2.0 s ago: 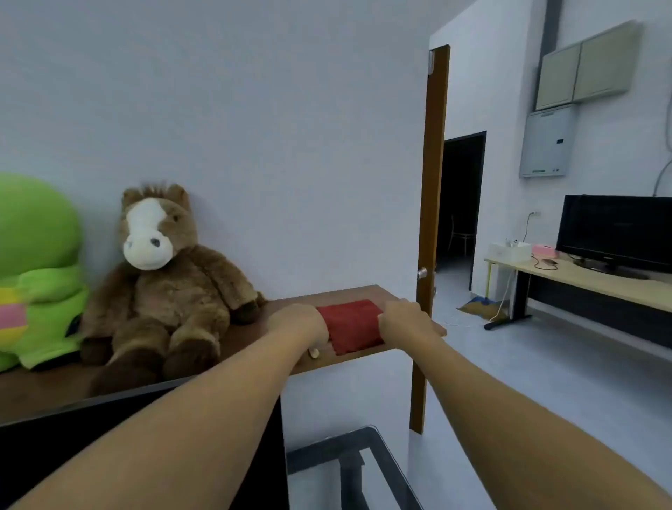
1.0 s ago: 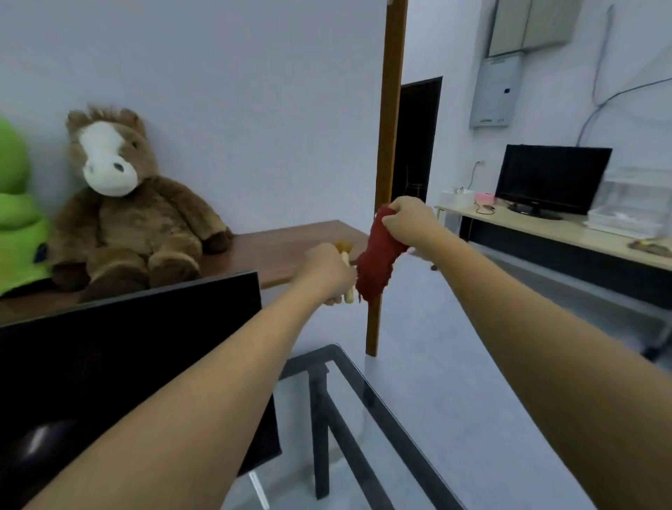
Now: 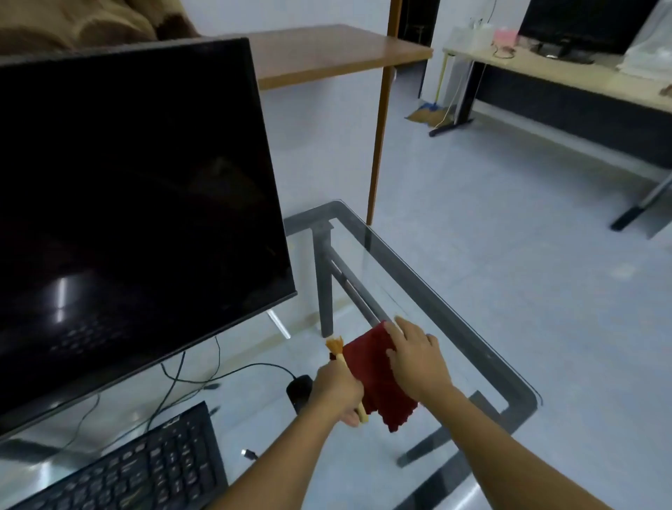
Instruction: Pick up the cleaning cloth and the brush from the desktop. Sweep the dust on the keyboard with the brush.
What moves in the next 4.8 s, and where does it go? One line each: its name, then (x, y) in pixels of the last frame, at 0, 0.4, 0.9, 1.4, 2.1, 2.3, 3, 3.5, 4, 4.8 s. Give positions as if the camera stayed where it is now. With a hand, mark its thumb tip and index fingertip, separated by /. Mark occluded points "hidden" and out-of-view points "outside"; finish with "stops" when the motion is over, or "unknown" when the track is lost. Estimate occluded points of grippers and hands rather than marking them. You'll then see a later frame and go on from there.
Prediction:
red cleaning cloth: (380, 373) (388, 373) (391, 359) stops
small wooden-handled brush: (348, 380) (348, 381) (194, 438) outside outside outside outside outside outside outside
left hand: (351, 384)/(352, 391) (359, 384)/(353, 386) (176, 444)/(191, 462) outside outside outside outside outside outside outside
right hand: (392, 345)/(387, 319) (369, 359)/(366, 333) (207, 440)/(185, 426) outside outside outside outside outside outside outside

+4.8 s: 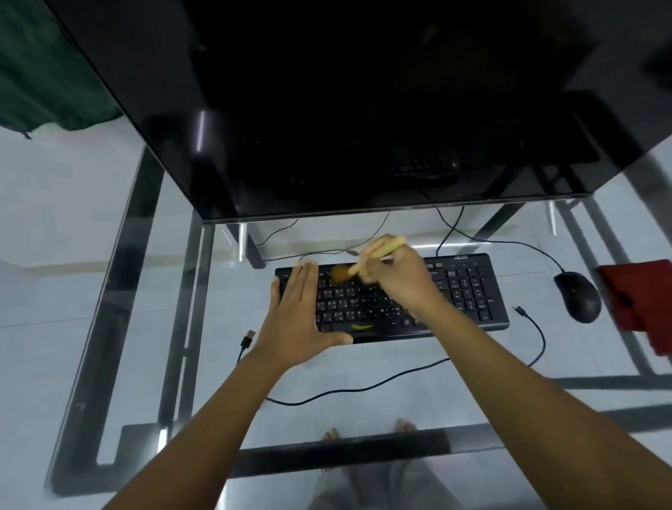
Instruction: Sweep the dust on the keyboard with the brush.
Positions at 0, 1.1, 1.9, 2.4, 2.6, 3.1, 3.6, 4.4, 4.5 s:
small wooden-handled brush: (366, 260) (428, 290) (495, 249) (533, 248) (508, 269) (518, 285) (513, 271) (535, 274) (514, 299)
left hand: (355, 334)/(313, 259) (391, 339)/(364, 259) (436, 325)/(410, 250) (438, 328)/(415, 254) stops
right hand: (370, 262)/(366, 262) (427, 282)/(423, 284) (493, 252)/(487, 249) (531, 252)/(522, 249) (512, 265)/(506, 269) (526, 274)/(517, 280) (518, 262)/(510, 267) (536, 271)/(523, 276) (522, 286)/(516, 291)

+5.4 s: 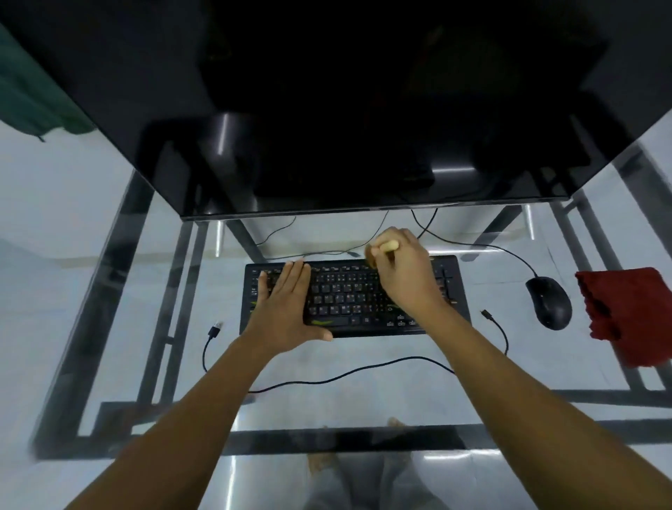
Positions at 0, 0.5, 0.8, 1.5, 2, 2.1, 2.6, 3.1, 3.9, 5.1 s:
small wooden-handled brush: (382, 250) (366, 245) (324, 263) (291, 291) (275, 266) (276, 242) (286, 249) (309, 272) (300, 285) (307, 272)
left hand: (333, 331)/(305, 259) (304, 333)/(283, 270) (301, 334)/(274, 267) (274, 343)/(244, 266) (278, 337)/(248, 262) (277, 337)/(245, 263) (278, 337)/(246, 262) (275, 340)/(245, 264) (268, 344)/(238, 264) (290, 337)/(264, 257)
right hand: (378, 250)/(374, 253) (365, 245)/(360, 251) (324, 262)/(320, 264) (290, 282)/(286, 286) (275, 260)/(277, 264) (274, 243)/(274, 247) (285, 252)/(282, 255) (313, 268)/(305, 271) (297, 269)/(298, 275) (312, 262)/(306, 267)

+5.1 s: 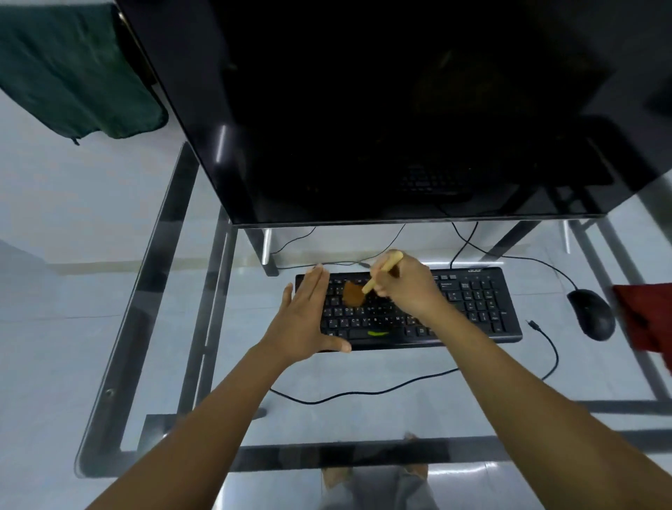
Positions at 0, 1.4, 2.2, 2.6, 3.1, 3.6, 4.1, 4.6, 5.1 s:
small wooden-handled brush: (373, 281) (446, 304) (495, 276) (534, 268) (546, 290) (548, 291) (544, 274) (543, 274) (546, 297)
left hand: (354, 345)/(324, 265) (398, 341)/(385, 268) (457, 333)/(438, 254) (462, 342)/(446, 264) stops
right hand: (378, 271)/(373, 275) (449, 295)/(447, 300) (503, 268)/(499, 271) (536, 268)/(535, 269) (553, 282)/(547, 288) (553, 284)/(549, 292) (543, 271)/(532, 273) (543, 274)/(535, 274) (549, 293)/(548, 297)

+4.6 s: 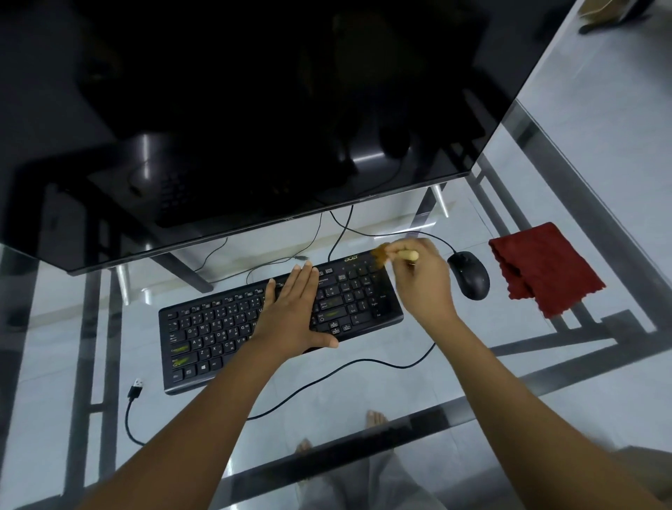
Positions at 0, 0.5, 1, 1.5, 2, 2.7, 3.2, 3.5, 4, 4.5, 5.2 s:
small wooden-handled brush: (395, 254) (400, 278) (327, 296) (281, 343) (260, 307) (219, 304) (194, 295) (155, 312) (177, 312) (199, 344) (220, 339)
left hand: (340, 340)/(313, 264) (341, 338)/(314, 264) (310, 339)/(268, 271) (239, 370)/(190, 305) (206, 387)/(152, 323) (199, 380)/(150, 321) (197, 381)/(149, 318) (197, 380)/(138, 318) (199, 382)/(138, 317) (205, 383)/(150, 315) (203, 383)/(147, 313)
right hand: (395, 254)/(387, 256) (403, 273)/(399, 278) (326, 294)/(321, 297) (279, 340)/(272, 344) (263, 294)/(259, 299) (223, 296)/(219, 302) (194, 285)/(192, 289) (158, 301)/(154, 309) (179, 298)/(179, 302) (199, 353)/(190, 357) (225, 326)/(219, 330)

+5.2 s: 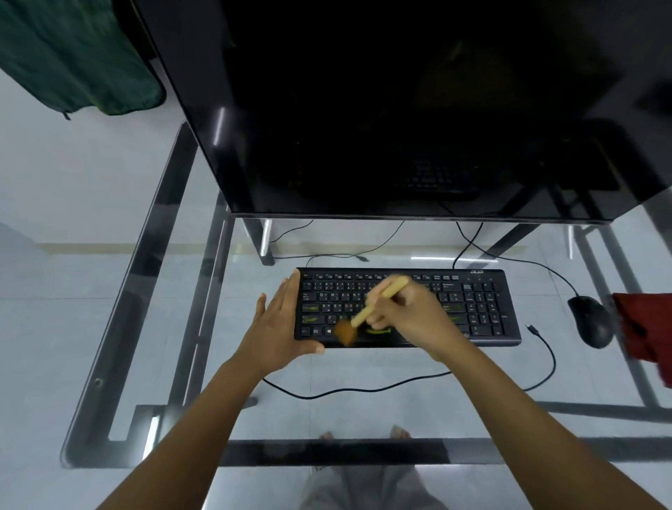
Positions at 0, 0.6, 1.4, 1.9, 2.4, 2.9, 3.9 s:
small wooden-handled brush: (371, 310) (323, 266) (394, 266) (416, 285) (437, 305) (448, 295) (521, 312)
left hand: (327, 346)/(295, 268) (330, 345)/(290, 269) (359, 334)/(328, 259) (380, 334)/(352, 264) (396, 344)/(371, 272) (413, 337)/(388, 270) (463, 344)/(440, 267)
right hand: (377, 300)/(372, 302) (329, 252)/(325, 256) (400, 258)/(396, 258) (422, 276)/(421, 277) (446, 296)/(442, 295) (457, 286)/(453, 287) (535, 301)/(532, 302)

